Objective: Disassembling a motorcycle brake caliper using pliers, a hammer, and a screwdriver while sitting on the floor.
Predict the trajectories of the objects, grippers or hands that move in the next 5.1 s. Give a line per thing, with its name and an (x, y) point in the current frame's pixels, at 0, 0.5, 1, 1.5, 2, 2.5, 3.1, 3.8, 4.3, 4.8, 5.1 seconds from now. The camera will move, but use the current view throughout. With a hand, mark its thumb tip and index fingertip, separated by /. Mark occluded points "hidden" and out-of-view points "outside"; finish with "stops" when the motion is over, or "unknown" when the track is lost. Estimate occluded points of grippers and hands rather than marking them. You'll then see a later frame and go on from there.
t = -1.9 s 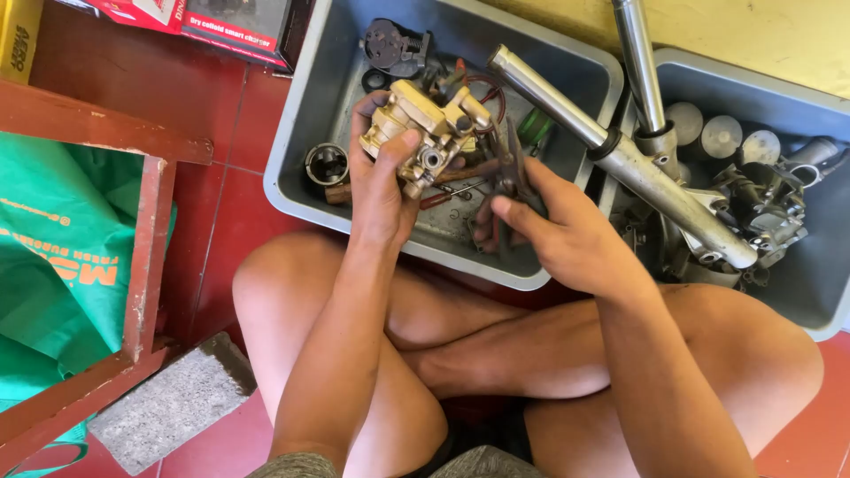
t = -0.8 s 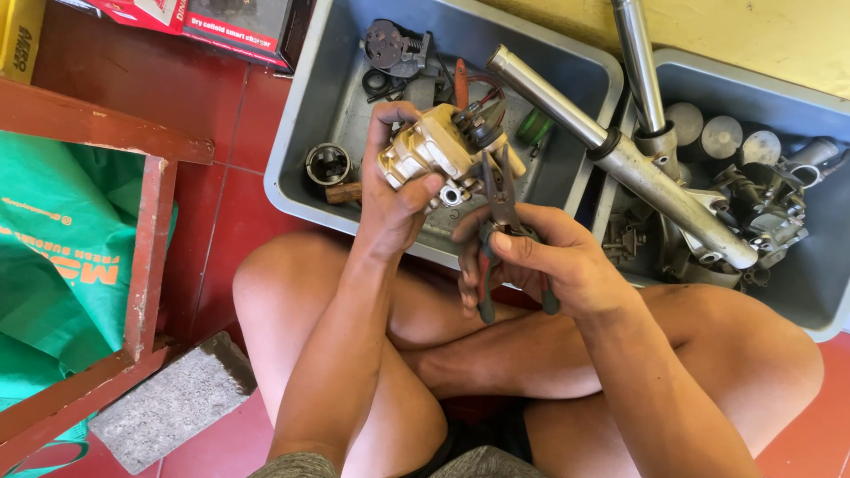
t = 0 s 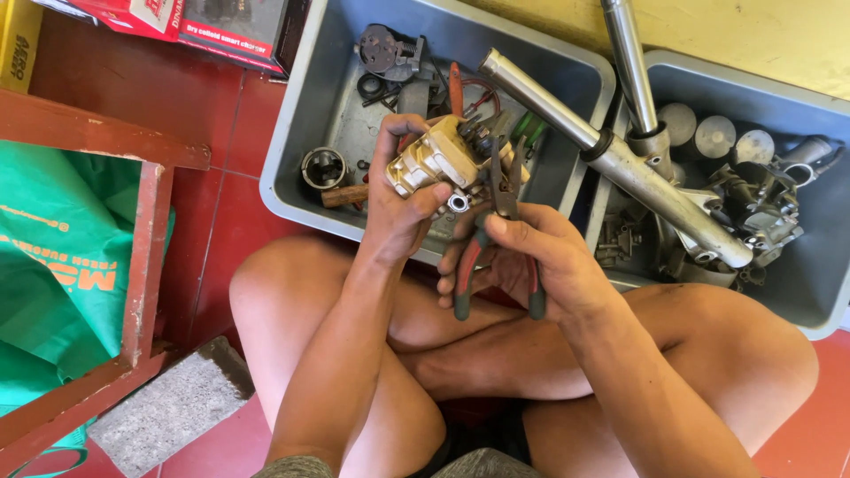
gold brake caliper: (442, 161) (435, 159) (440, 164) (404, 151) (355, 170) (311, 164) (264, 127) (275, 127) (354, 130) (476, 196) (500, 246)
red and black handled pliers: (503, 223) (495, 227) (499, 231) (473, 259) (466, 230) (485, 212) (477, 112) stops
long metal wrench: hidden hidden hidden hidden hidden hidden hidden hidden (500, 201) (626, 248) (652, 328)
left hand: (447, 193)/(422, 130) (438, 193)/(412, 129) (445, 201)/(424, 133) (415, 197)/(379, 122) (377, 224)/(317, 155) (324, 214)/(283, 148) (211, 132)/(244, 107) (231, 135)/(261, 106) (344, 141)/(334, 108) (466, 227)/(443, 144) (499, 276)/(465, 191)
right hand: (496, 222)/(461, 232) (489, 246)/(448, 224) (498, 243)/(454, 243) (465, 281)/(440, 276) (462, 250)/(443, 246) (488, 209)/(481, 184) (452, 206)/(442, 189) (453, 207)/(467, 199) (523, 207)/(526, 197) (712, 308)/(684, 305) (724, 410)/(708, 379)

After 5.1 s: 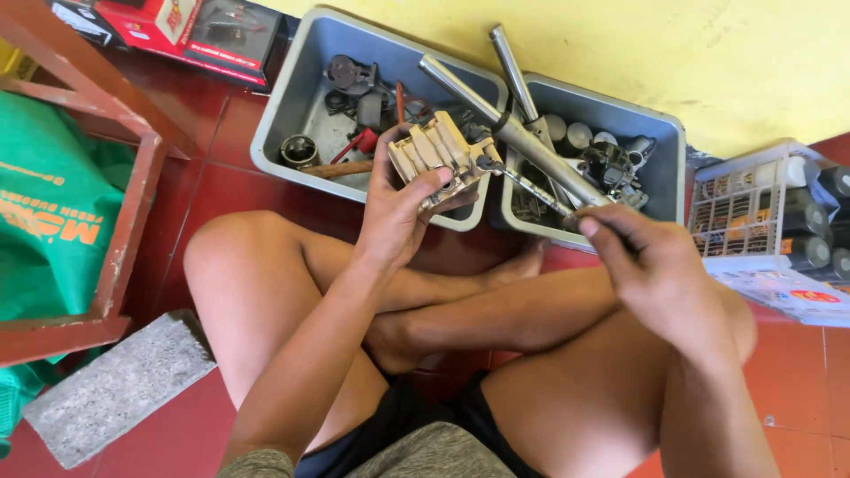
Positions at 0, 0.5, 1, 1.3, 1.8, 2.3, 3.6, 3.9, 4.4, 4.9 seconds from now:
gold brake caliper: (441, 162) (425, 157) (396, 136) (378, 130) (363, 125) (386, 131) (403, 137) (403, 144) (398, 140) (390, 142)
long metal wrench: (542, 194) (511, 211) (514, 193) (512, 171) (493, 153) (528, 121) (476, 163) (476, 162) (462, 160) (452, 158)
left hand: (443, 179)/(414, 129) (429, 182)/(400, 127) (406, 170)/(370, 109) (392, 163)/(345, 102) (377, 157)/(324, 100) (398, 156)/(358, 106) (420, 157)/(379, 120) (415, 162)/(376, 124) stops
right hand: (591, 231)/(580, 221) (549, 248)/(546, 217) (565, 213)/(557, 190) (565, 187)/(557, 166) (523, 172)/(524, 143) (609, 111)/(599, 95) (463, 154)/(451, 147) (462, 159)/(449, 148) (461, 157)/(448, 145) (465, 164)/(441, 142)

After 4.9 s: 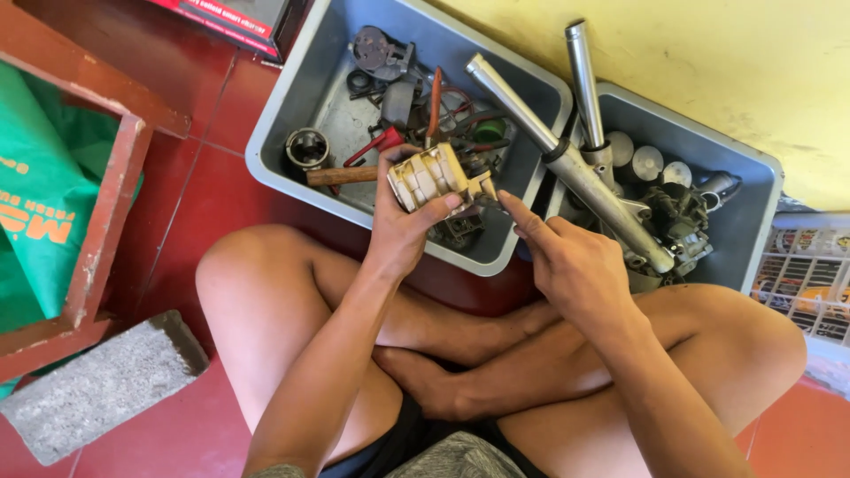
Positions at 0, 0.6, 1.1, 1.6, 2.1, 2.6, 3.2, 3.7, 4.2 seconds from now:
gold brake caliper: (438, 181) (446, 187) (445, 181) (372, 278) (292, 273) (276, 254) (274, 245) (279, 260) (288, 264)
long metal wrench: (511, 216) (527, 227) (520, 222) (447, 290) (367, 283) (398, 279) (396, 261) (399, 262) (409, 271)
wooden-handled hammer: (356, 174) (356, 174) (356, 174) (356, 174) (356, 174) (391, 148) (561, 174) (511, 314) (478, 345)
left hand: (462, 204)/(421, 155) (468, 207)/(430, 161) (467, 193)/(427, 163) (386, 325)/(381, 235) (328, 290)/(333, 268) (318, 276)/(319, 260) (310, 272)/(312, 240) (314, 281)/(316, 254) (328, 282)/(333, 263)
right hand: (526, 226)/(501, 196) (540, 242)/(516, 210) (535, 239)/(509, 206) (474, 302)/(434, 278) (398, 289)/(342, 268) (421, 171)/(419, 142) (591, 178)/(620, 146) (456, 350)/(453, 336) (465, 388)/(461, 370)

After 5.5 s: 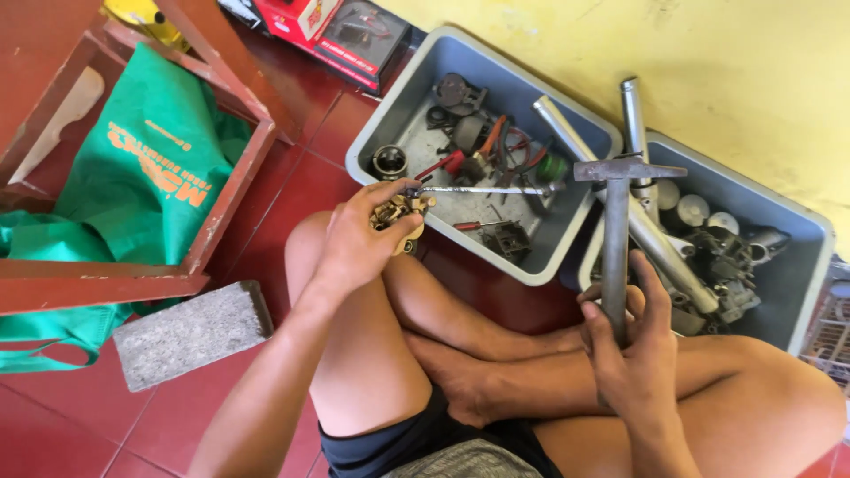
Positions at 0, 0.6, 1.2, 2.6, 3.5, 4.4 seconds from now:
gold brake caliper: (398, 219) (405, 217) (365, 257) (347, 284) (355, 284) (362, 287)
long metal wrench: (485, 190) (481, 173) (453, 200) (427, 230) (433, 233) (429, 244)
wooden-handled hammer: (616, 239) (621, 231) (583, 263) (588, 338) (613, 276) (532, 260)
left hand: (416, 224)/(415, 184) (414, 217)/(409, 183) (373, 253)/(377, 220) (353, 278)/(352, 246) (356, 283)/(355, 254) (363, 284)/(360, 262)
right hand: (589, 316)/(637, 259) (590, 298)/(633, 266) (582, 340)/(610, 294) (547, 365)/(549, 349) (577, 361)/(606, 319) (533, 329)/(546, 285)

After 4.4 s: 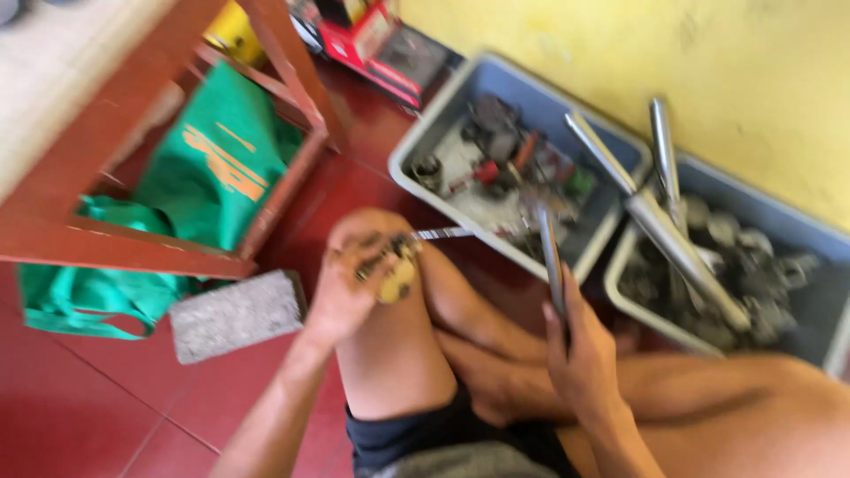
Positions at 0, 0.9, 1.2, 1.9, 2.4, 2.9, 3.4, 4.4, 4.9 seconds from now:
gold brake caliper: (389, 268) (382, 276) (386, 284) (391, 282) (391, 311) (517, 324) (596, 318) (636, 294) (590, 290)
long metal wrench: (454, 232) (443, 278) (442, 295) (448, 316) (455, 332) (591, 368) (698, 389) (660, 355) (611, 340)
wooden-handled hammer: (551, 259) (537, 223) (464, 147) stops
left hand: (391, 265)/(389, 246) (394, 305)/(390, 290) (407, 320)/(359, 250) (404, 306)/(372, 251) (399, 340)/(370, 288) (525, 356)/(535, 288) (595, 347)/(617, 277) (635, 317)/(647, 253) (600, 321)/(596, 243)
right hand: (550, 316)/(564, 273) (483, 286)/(469, 251) (477, 365)/(455, 289) (487, 358)/(462, 300) (481, 356)/(468, 322) (647, 400)/(625, 371) (738, 429)/(735, 400) (687, 393)/(668, 386) (628, 377)/(607, 360)

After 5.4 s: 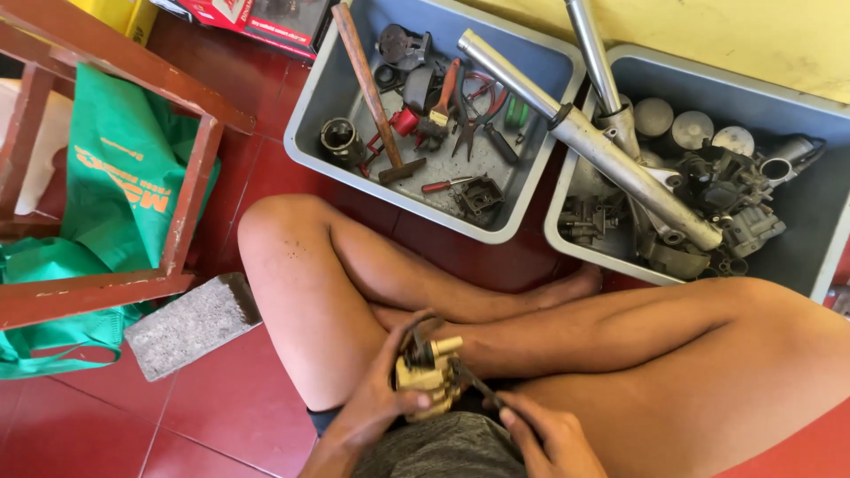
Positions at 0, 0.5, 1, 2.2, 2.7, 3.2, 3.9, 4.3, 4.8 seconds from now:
gold brake caliper: (428, 372) (441, 309) (435, 306) (452, 278) (494, 304) (473, 280) (478, 275) (483, 272) (468, 276)
long metal wrench: (489, 393) (492, 320) (477, 294) (517, 302) (558, 322) (523, 276) (523, 274) (521, 268) (506, 268)
left hand: (431, 408)/(432, 312) (417, 258)/(467, 284) (417, 264)/(452, 284) (467, 317)/(418, 306) (497, 351)/(542, 285) (476, 300)/(477, 262) (485, 291)/(500, 253) (491, 284)/(488, 256) (479, 291)/(483, 255)
right hand: (509, 422)/(494, 401) (503, 342)/(503, 326) (491, 308)/(488, 285) (530, 322)/(535, 323) (577, 340)/(578, 348) (550, 291)/(563, 299) (548, 282)/(535, 266) (547, 274)/(546, 272) (530, 274)/(526, 271)

